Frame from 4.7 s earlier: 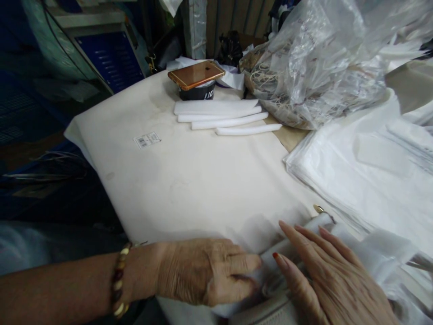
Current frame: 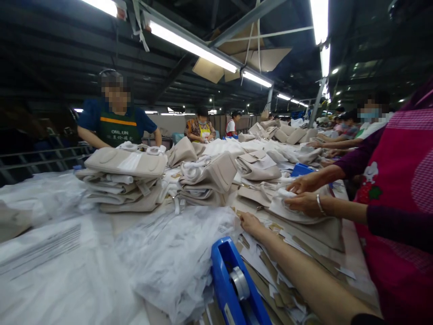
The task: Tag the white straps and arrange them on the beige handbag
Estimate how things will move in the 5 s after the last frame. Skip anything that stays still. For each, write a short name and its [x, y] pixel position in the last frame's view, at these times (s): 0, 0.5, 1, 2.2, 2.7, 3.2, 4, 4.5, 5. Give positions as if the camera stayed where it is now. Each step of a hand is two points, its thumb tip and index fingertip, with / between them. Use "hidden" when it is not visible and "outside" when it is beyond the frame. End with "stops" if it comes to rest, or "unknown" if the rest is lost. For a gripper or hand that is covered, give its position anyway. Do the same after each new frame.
brown and white paper tag: [237, 214] [247, 194] hidden hidden hidden hidden hidden hidden hidden
right hand: [236, 220]/[238, 220] [249, 191]/[250, 194] unknown

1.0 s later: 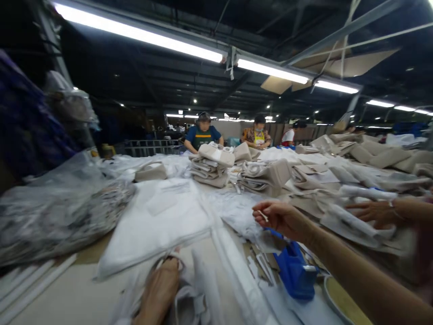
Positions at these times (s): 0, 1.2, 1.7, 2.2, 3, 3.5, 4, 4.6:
beige handbag with white-wrapped straps: [179, 302] [181, 276] hidden hidden [184, 275] [185, 275] [186, 271] [183, 272]
right hand: [262, 215]/[255, 210] [182, 262]/[181, 263] [185, 264]/[183, 264] [186, 263]/[182, 265] [185, 261]/[184, 264] [186, 264]/[187, 265] [185, 260]/[187, 264] [181, 261]/[184, 266]

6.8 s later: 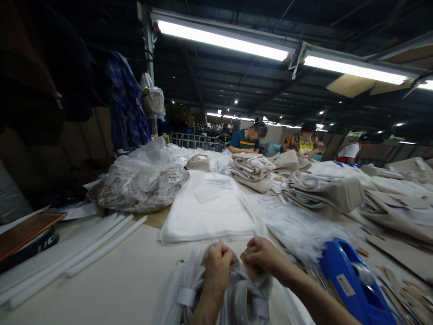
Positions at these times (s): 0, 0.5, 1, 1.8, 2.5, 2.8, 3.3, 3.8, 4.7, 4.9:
brown and white paper tag: [251, 266] [242, 274] [245, 268] [261, 261] [258, 263] [255, 256] [248, 244] [248, 246] [249, 267] [247, 273]
right hand: [250, 262]/[245, 251] [244, 271]/[245, 263] [242, 268]/[243, 268] [265, 260]/[265, 261] [265, 263]/[261, 261] [261, 253]/[255, 251] [251, 242]/[257, 250] [251, 243]/[257, 252] [249, 261]/[251, 255] [246, 275]/[246, 265]

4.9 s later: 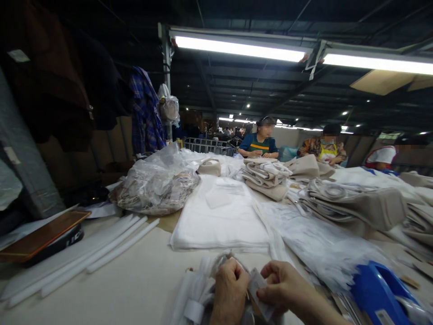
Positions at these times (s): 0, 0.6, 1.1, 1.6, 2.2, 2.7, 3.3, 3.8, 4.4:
brown and white paper tag: [261, 292] [253, 284] [250, 271] [240, 263] [244, 269] [243, 265] [242, 272] [250, 294] outside
left hand: [240, 274]/[240, 282] [238, 272]/[236, 281] [238, 272]/[236, 279] [233, 270]/[235, 278] [230, 267]/[239, 261] [234, 264]/[236, 260] [239, 270]/[233, 260] [243, 292]/[244, 276] [251, 319]/[257, 302]
right hand: [261, 295]/[260, 282] [254, 282]/[256, 282] [249, 271]/[250, 270] [239, 263]/[242, 265] [241, 262]/[245, 266] [242, 260]/[243, 266] [243, 261]/[246, 270] [250, 270]/[250, 268] [251, 281]/[251, 279]

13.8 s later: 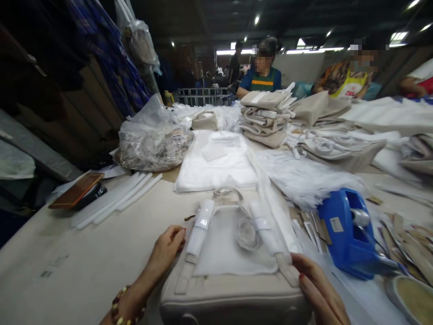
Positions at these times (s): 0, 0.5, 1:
beige handbag with white-wrapped straps: [233, 275] [233, 300] [233, 287]
left hand: [188, 232]/[186, 238] [186, 307]/[197, 269] [195, 267]/[193, 269]

